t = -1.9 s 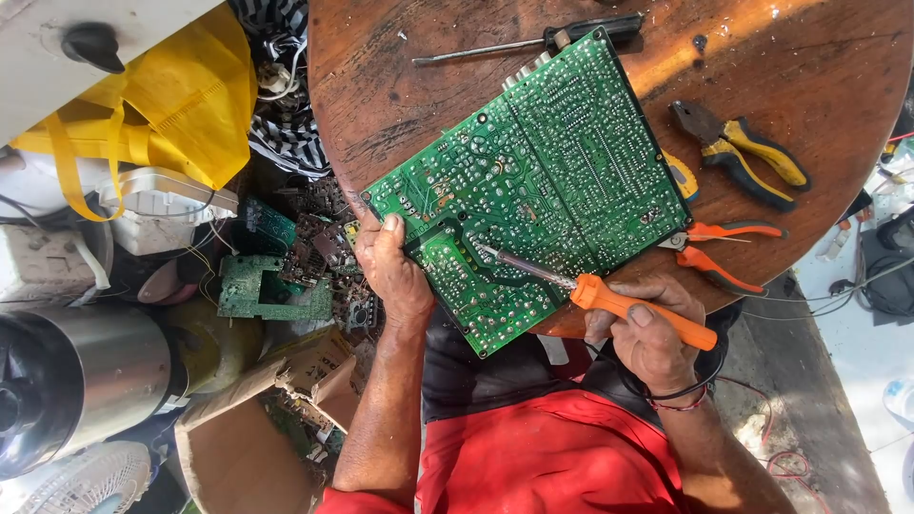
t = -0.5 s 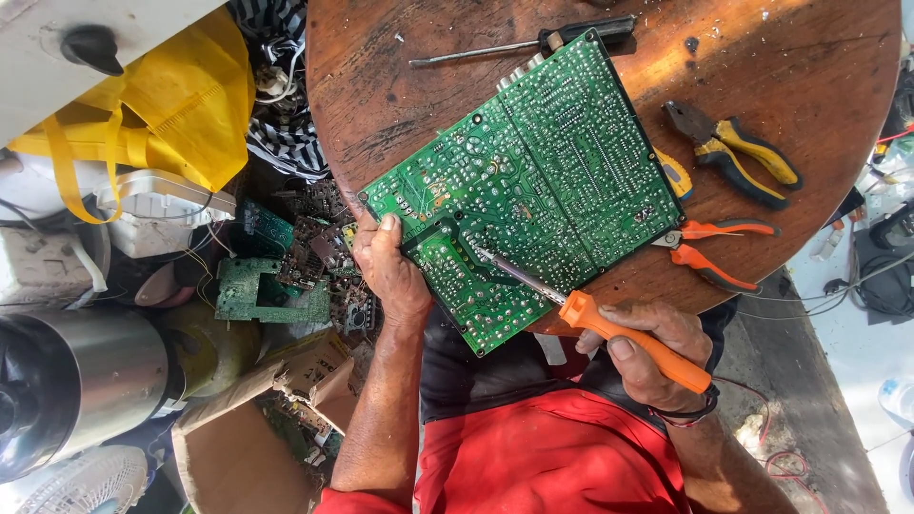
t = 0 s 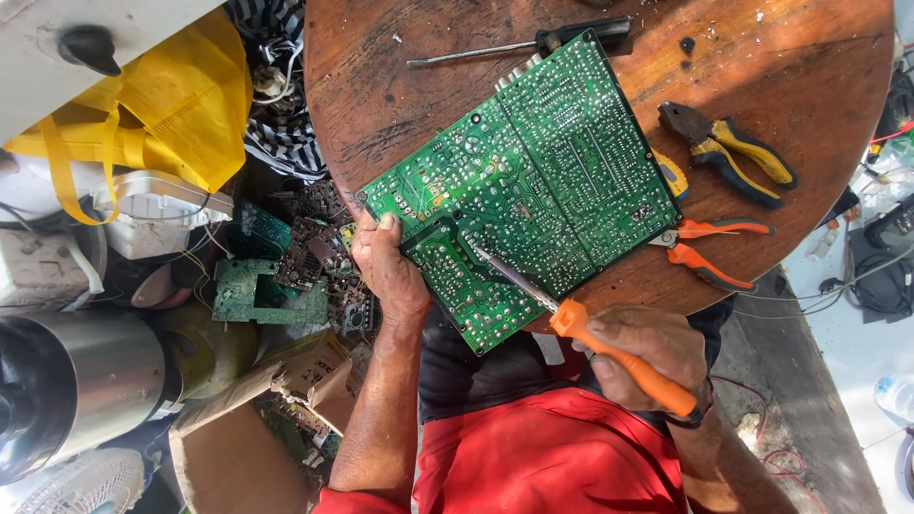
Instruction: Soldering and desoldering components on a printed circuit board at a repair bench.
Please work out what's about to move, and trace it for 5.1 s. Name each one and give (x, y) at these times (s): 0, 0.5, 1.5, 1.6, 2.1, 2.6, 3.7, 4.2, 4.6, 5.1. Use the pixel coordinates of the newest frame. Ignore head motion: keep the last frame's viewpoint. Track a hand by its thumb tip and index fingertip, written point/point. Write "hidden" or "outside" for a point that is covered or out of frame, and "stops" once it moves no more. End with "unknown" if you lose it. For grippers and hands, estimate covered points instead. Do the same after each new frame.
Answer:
orange-handled soldering iron: (577, 323) (573, 319) (577, 312) (581, 310) (588, 304) (574, 305) (570, 308) (576, 312) (546, 340) (532, 348)
right hand: (597, 361)/(592, 328) (583, 351)/(579, 330) (598, 341)/(593, 312) (597, 337)/(591, 308) (608, 325)/(602, 295) (599, 329)/(591, 304) (587, 338)/(580, 309) (588, 349)/(585, 317) (555, 371)/(560, 350) (537, 384)/(539, 362)

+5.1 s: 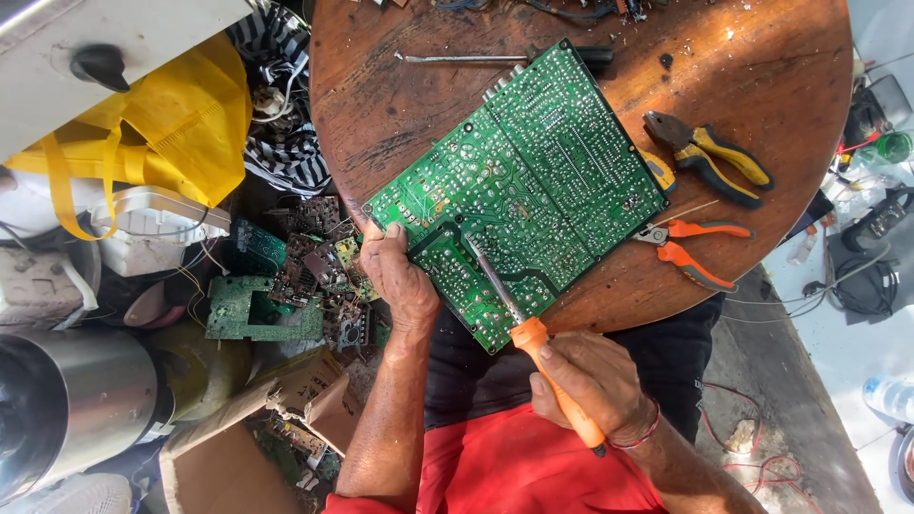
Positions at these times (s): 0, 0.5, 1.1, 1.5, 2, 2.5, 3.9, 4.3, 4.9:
orange-handled soldering iron: (533, 340) (531, 347) (529, 346) (531, 345) (545, 360) (540, 352) (538, 353) (542, 342) (543, 333)
left hand: (392, 236)/(398, 234) (395, 230)/(395, 257) (395, 228)/(405, 241) (397, 227)/(403, 250) (397, 228)/(412, 229) (392, 226)/(398, 244) (396, 224)/(404, 219) (394, 222)/(406, 227) (390, 222)/(403, 214)
right hand: (538, 376)/(541, 353) (534, 380)/(538, 360) (532, 378)/(537, 358) (534, 378)/(539, 355) (553, 396)/(557, 378) (547, 384)/(551, 371) (550, 389)/(555, 367) (562, 376)/(562, 353) (568, 364)/(564, 339)

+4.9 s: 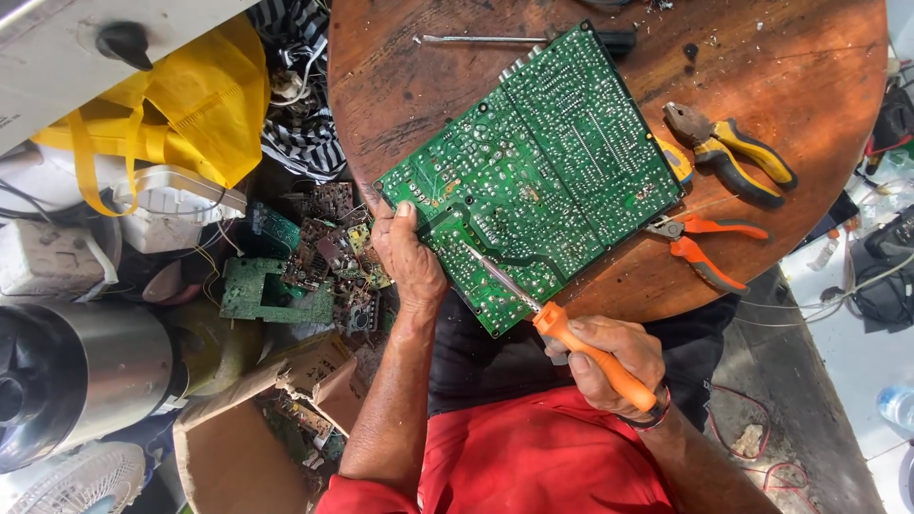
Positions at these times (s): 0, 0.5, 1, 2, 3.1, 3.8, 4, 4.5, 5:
orange-handled soldering iron: (554, 323) (558, 318) (558, 326) (548, 344) (559, 303) (526, 337) (554, 331) (566, 346) (556, 347)
left hand: (406, 206)/(419, 198) (410, 207)/(421, 200) (407, 213)/(413, 228) (410, 207)/(419, 197) (402, 222)/(411, 202) (409, 226)/(399, 207) (404, 217)/(404, 201) (409, 220)/(399, 200) (404, 219)/(394, 200)
right hand: (578, 355)/(575, 329) (577, 348)/(572, 322) (580, 362)/(578, 333) (560, 387)/(564, 358) (583, 333)/(573, 308) (533, 374)/(537, 352) (557, 373)/(568, 347) (583, 380)/(583, 358) (570, 383)/(572, 357)

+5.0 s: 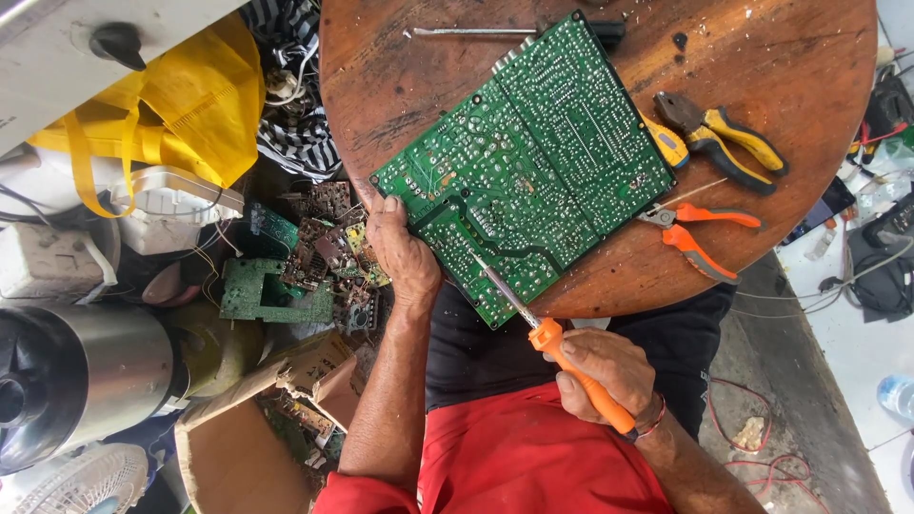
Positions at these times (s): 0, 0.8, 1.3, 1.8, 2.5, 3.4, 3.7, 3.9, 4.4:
green printed circuit board: (523, 171) (522, 170) (523, 171) (523, 175) (520, 179) (632, 132) (639, 118) (634, 113) (619, 141)
orange-handled soldering iron: (548, 338) (553, 337) (576, 299) (566, 308) (555, 316) (828, 205) (864, 180) (840, 193) (863, 193)
left hand: (397, 215)/(387, 196) (390, 212)/(376, 195) (393, 217)/(387, 196) (396, 203)/(391, 180) (391, 200)/(376, 169) (626, 197)/(577, 119) (636, 176)/(591, 111) (625, 177)/(581, 117) (591, 194)/(570, 155)
right hand: (563, 374)/(564, 347) (568, 374)/(570, 347) (618, 324)/(591, 300) (594, 336)/(583, 310) (513, 367)/(537, 353) (734, 268)/(788, 248) (753, 247)/(820, 217) (746, 257)/(797, 238) (752, 261)/(817, 233)

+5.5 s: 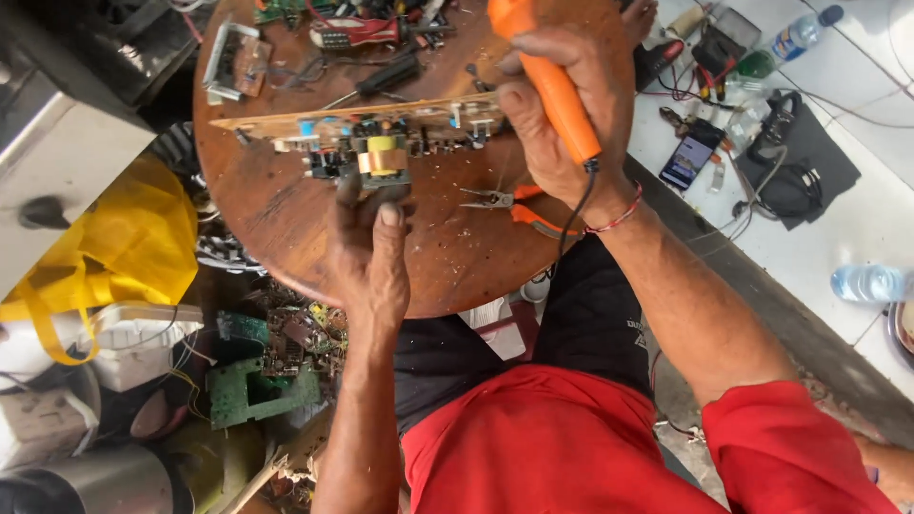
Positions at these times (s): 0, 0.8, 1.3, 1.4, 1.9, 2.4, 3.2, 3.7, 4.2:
green printed circuit board: (364, 131) (427, 215) (401, 230) (401, 230) (396, 232) (390, 223) (386, 223) (366, 208) (334, 159)
orange-handled soldering iron: (514, 17) (597, 191) (559, 62) (557, 66) (584, 55) outside outside stops
black-handled screwdriver: (357, 91) (357, 91) (357, 91) (357, 91) (357, 91) (357, 91) (354, 102) (410, 30) (563, 32)
left hand: (390, 216)/(358, 173) (350, 282)/(326, 249) (306, 296)/(293, 275) (303, 292)/(291, 274) (301, 294)/(286, 271) (302, 289)/(291, 267) (309, 252)/(296, 251) (270, 230)/(278, 222) (224, 164)/(255, 165)
right hand: (508, 95)/(519, 49) (566, 283)/(591, 235) (567, 96)/(545, 84) (574, 99)/(541, 85) (590, 86)/(574, 67) (529, 23)/(528, 13) (399, 91)/(383, 72) (483, 38)/(473, 10) outside

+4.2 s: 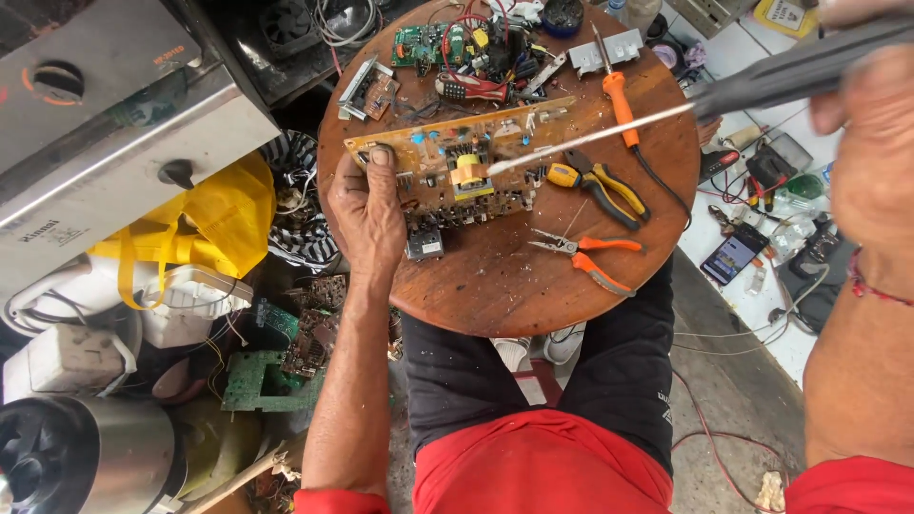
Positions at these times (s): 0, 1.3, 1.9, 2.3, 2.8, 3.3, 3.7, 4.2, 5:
green printed circuit board: (457, 171) (481, 228) (483, 223) (485, 221) (470, 216) (481, 214) (481, 214) (479, 234) (480, 254)
black-handled screwdriver: (685, 109) (545, 233) (513, 246) (506, 253) (451, 222) (464, 217) (441, 250) (459, 304) (495, 349)
left hand: (380, 155)/(395, 162) (406, 237)/(414, 230) (406, 237)/(415, 229) (405, 231)/(413, 225) (401, 225)/(407, 223) (461, 274)/(435, 198) (464, 249)/(407, 188) (494, 363)/(454, 293) (541, 469)/(524, 453)
right hand: (864, 75)/(796, 95) (586, 324)/(692, 211) (551, 356)/(634, 267) (529, 357)/(599, 280) (474, 307)/(523, 229) (446, 276)/(499, 227) (542, 305)/(547, 134) (568, 219)/(569, 195) (578, 274)/(579, 249)

